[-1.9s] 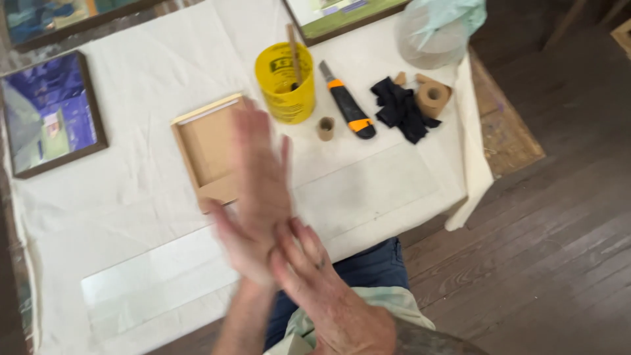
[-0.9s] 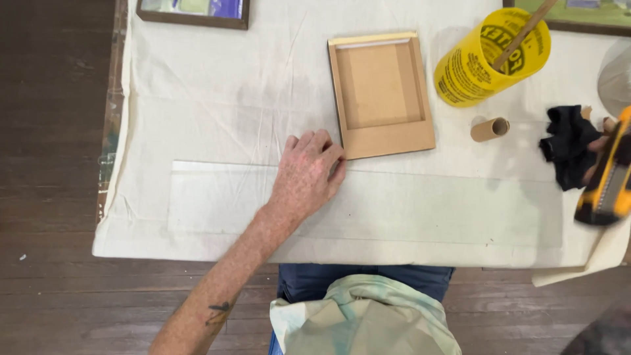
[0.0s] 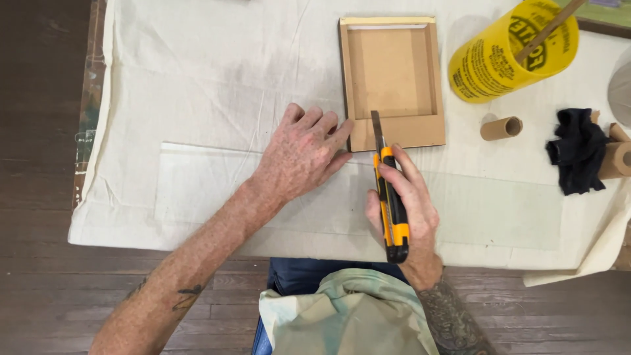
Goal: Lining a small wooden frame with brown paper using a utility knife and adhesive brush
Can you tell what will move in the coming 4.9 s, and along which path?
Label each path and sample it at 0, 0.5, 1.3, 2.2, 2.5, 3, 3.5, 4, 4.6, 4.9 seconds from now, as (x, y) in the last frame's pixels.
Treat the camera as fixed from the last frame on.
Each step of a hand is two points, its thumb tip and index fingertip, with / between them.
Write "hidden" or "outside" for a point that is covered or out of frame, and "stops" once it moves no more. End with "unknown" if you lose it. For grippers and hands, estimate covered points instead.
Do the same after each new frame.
black and orange utility knife: (391, 197) (370, 185) (359, 179) (358, 182) (360, 195) (373, 218) (464, 227) (459, 208) (454, 200) (455, 198)
left hand: (345, 153)/(348, 128) (349, 150)/(350, 124) (347, 150)/(349, 122) (347, 147)/(348, 122) (347, 146)/(347, 122) (336, 144)/(336, 120) (419, 111)/(417, 116) (419, 122)/(438, 96) (417, 123)/(443, 93) (419, 122)/(445, 94)
right hand: (374, 187)/(382, 163) (358, 182)/(365, 156) (346, 180)/(352, 150) (345, 183)/(350, 155) (346, 198)/(352, 168) (355, 218)/(368, 187) (415, 223)/(429, 199) (415, 205)/(422, 182) (416, 198)/(423, 173) (414, 198)/(428, 172)

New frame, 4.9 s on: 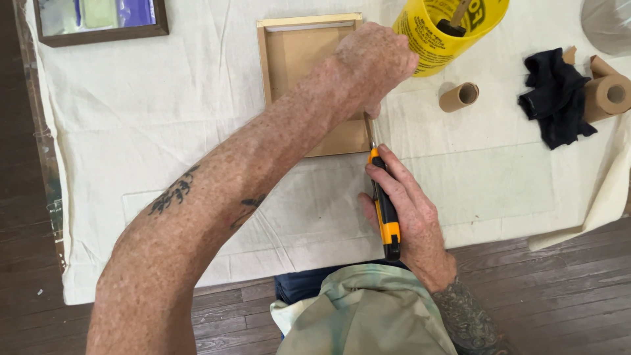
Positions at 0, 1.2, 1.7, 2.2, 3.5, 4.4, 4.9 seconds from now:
small wooden frame lined with brown paper: (308, 71) (308, 71) (308, 71) (308, 71) (308, 71) (297, 91) (300, 90)
black and orange utility knife: (384, 197) (381, 207) (383, 225) (572, 145) (478, 82) stops
left hand: (372, 108)/(392, 72) (371, 106)/(397, 74) (370, 106)/(390, 77) (371, 117)/(373, 96) (276, 166)/(270, 162) stops
right hand: (363, 196)/(367, 168) (364, 204)/(369, 177) (361, 225)/(371, 192) (529, 148)/(556, 130) (365, 150)/(361, 144) (289, 155)/(286, 152) (291, 147)/(294, 149)

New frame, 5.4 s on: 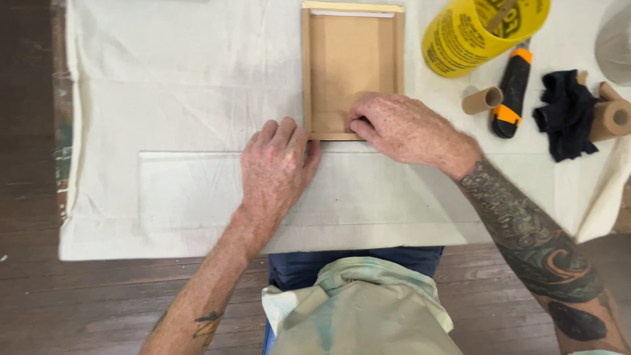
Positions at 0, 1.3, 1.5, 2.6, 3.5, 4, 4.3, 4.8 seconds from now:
left hand: (311, 144)/(303, 146) (312, 145)/(307, 140) (313, 148)/(310, 140) (318, 145)/(311, 136) (308, 150)/(302, 128) (310, 148)/(304, 128) (312, 147)/(308, 138) (309, 143)/(308, 141)
right hand: (352, 123)/(355, 129) (385, 134)/(385, 136) (392, 146)/(392, 135) (356, 149)/(357, 137) (326, 148)/(329, 138) (323, 149)/(318, 137) (345, 149)/(342, 136) (388, 151)/(399, 143)

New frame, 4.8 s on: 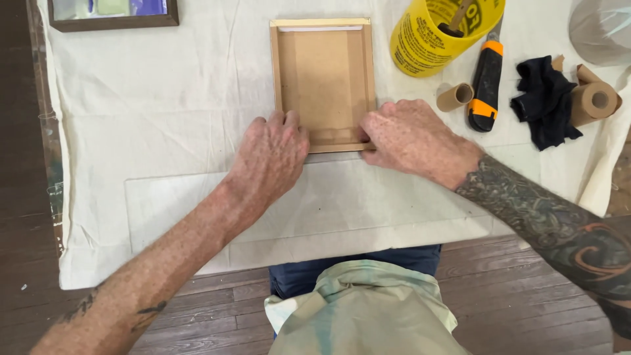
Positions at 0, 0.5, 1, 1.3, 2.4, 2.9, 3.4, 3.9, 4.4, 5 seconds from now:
small wooden frame lined with brown paper: (323, 86) (324, 86) (320, 86) (321, 84) (310, 82) stops
black cloth rag: (545, 102) (545, 102) (545, 102) (545, 102) hidden (286, 128) (337, 136) (305, 129) (301, 93) (300, 130)
left hand: (289, 153)/(288, 151) (290, 149)/(287, 155) (293, 145)/(289, 151) (293, 149)/(290, 153) (275, 186)/(263, 170) (260, 150)/(258, 159) (292, 175)/(279, 151) (316, 181)/(283, 150) stops
right hand: (365, 154)/(375, 145) (366, 154)/(383, 146) (370, 143)/(376, 138) (372, 140)/(376, 139) unknown

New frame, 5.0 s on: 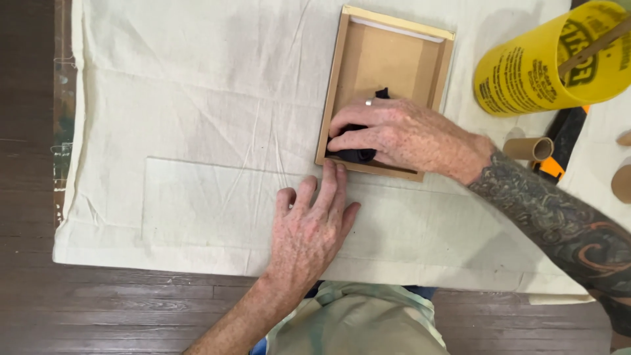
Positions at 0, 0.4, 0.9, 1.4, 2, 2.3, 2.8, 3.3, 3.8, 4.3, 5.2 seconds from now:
small wooden frame lined with brown paper: (385, 93) (385, 93) (385, 93) (369, 68) (370, 81) stops
black cloth rag: (355, 144) (419, 170) (429, 111) (424, 76) (463, 134) (363, 33) (344, 32) (356, 36) (346, 26) (337, 25) (379, 24)
left hand: (355, 200)/(337, 165) (361, 201)/(334, 167) (352, 189)/(338, 179) (351, 141)/(331, 112) outside (318, 55)/outside (321, 61)/outside stops
right hand: (369, 144)/(331, 145) (421, 168)/(390, 171) (424, 112)/(424, 100) (417, 65)/(426, 59) (446, 119)/(427, 96) (355, 43)/(351, 9) (348, 49)/(326, 14) (352, 52)/(339, 19) (340, 25)/(342, 9) (329, 16)/(333, 5) (356, 16)/(350, 1)

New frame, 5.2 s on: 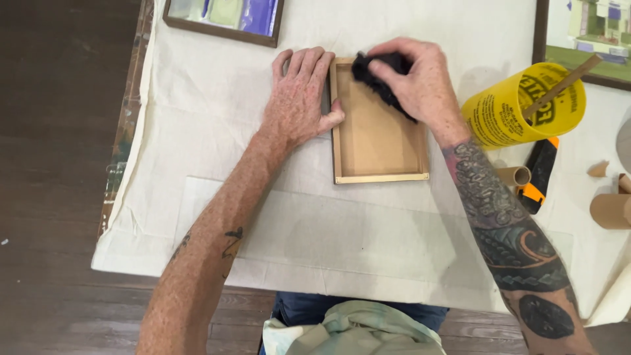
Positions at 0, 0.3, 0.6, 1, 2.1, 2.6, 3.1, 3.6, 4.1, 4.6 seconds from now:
black cloth rag: (383, 77) (354, 87) (374, 81) (350, 76) (370, 74) (440, 49) (412, 76) (398, 86) (426, 140) (486, 222)
left hand: (338, 106)/(330, 56) (340, 105)/(331, 58) (339, 106)/(331, 57) (338, 105)/(332, 58) (337, 106)/(331, 58) (336, 106)/(328, 58) (338, 105)/(326, 58) (338, 105)/(327, 57) (338, 105)/(336, 57) (342, 92)/(350, 49)
right hand: (364, 71)/(360, 61) (340, 86)/(336, 76) (366, 77)/(361, 63) (340, 70)/(343, 62) (361, 78)/(368, 63) (433, 48)/(432, 36) (412, 77)/(407, 64) (390, 88)/(382, 71) (419, 148)/(410, 113) (474, 223)/(474, 188)

